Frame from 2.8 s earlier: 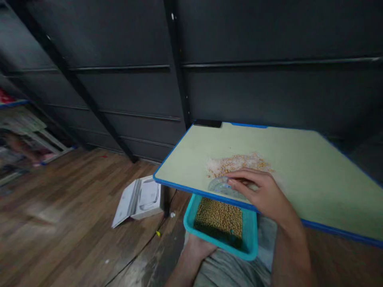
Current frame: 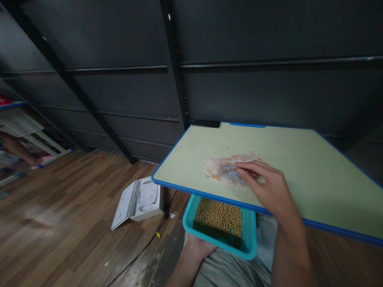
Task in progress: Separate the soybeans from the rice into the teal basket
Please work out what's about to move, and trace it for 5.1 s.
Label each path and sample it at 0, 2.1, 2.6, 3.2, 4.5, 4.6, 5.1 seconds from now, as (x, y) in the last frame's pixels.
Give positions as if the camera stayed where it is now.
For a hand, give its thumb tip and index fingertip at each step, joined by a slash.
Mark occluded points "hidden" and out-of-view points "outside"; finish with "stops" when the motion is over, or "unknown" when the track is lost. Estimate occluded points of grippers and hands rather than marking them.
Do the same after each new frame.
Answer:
clear plastic protractor: (233, 174) (226, 184) (225, 189) (230, 175) (245, 186) (243, 189) (244, 181)
right hand: (241, 171)/(235, 168) (232, 180)/(226, 177) (231, 185)/(224, 182) (237, 174)/(230, 170) (251, 183)/(246, 179) (249, 186)/(244, 182) (251, 178)/(246, 174)

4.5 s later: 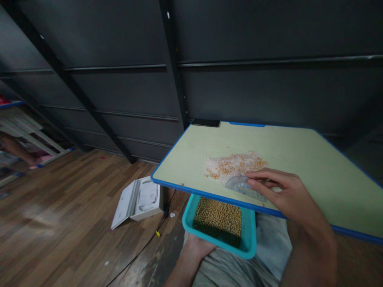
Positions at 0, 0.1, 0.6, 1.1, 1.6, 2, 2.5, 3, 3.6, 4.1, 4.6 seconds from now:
teal plastic basket: hidden hidden hidden (220, 223) (202, 217) (194, 214) (192, 215) (194, 215) (195, 214) (201, 219) (203, 219)
clear plastic protractor: (244, 186) (242, 188) (243, 181) (229, 169) (216, 166) (208, 167) (199, 170) (184, 176) (199, 172) (202, 177) (200, 181)
right hand: (251, 182)/(246, 178) (248, 185)/(244, 181) (251, 178)/(246, 173) (235, 169)/(229, 165) (222, 164)/(216, 159) (213, 165)/(208, 161) (203, 168)/(198, 165) (190, 174)/(183, 171) (207, 169)/(201, 166) (209, 173)/(202, 170) (207, 176)/(200, 174)

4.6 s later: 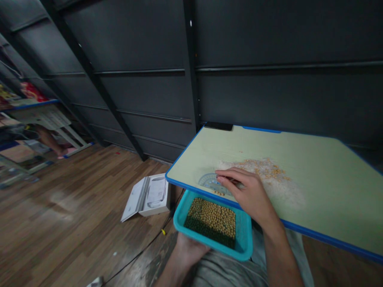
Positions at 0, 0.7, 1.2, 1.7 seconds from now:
teal plastic basket: (213, 222) (215, 224) (219, 225) (239, 234)
clear plastic protractor: (214, 183) (213, 186) (228, 173) (296, 162)
left hand: (200, 211)/(212, 204) (200, 210)/(212, 205) (201, 210)/(218, 206) (227, 224)/(236, 220)
right hand: (222, 179)/(215, 176) (219, 182)/(213, 178) (232, 173)/(226, 169) (310, 164)/(311, 149)

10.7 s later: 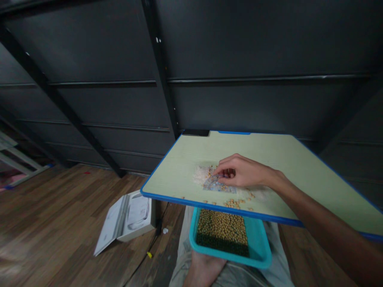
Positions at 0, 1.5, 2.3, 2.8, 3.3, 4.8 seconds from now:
clear plastic protractor: (219, 183) (218, 181) (214, 187) (210, 188) (206, 190) (222, 186)
right hand: (224, 180)/(212, 181) (221, 177)/(211, 175) (216, 184)/(208, 180) (211, 184)/(204, 179) (209, 188)/(200, 182) (225, 182)/(215, 178)

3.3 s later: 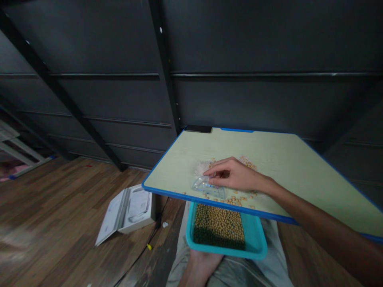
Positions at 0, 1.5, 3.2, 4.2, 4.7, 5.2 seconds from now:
teal plastic basket: (226, 228) hidden (232, 235) stops
clear plastic protractor: (208, 186) (224, 182) (226, 189) (226, 194) (225, 187) (225, 176)
right hand: (211, 183)/(202, 178) (227, 179)/(217, 174) (228, 183)/(219, 180) (228, 189)/(219, 185) (227, 183)/(218, 180) (229, 171)/(220, 166)

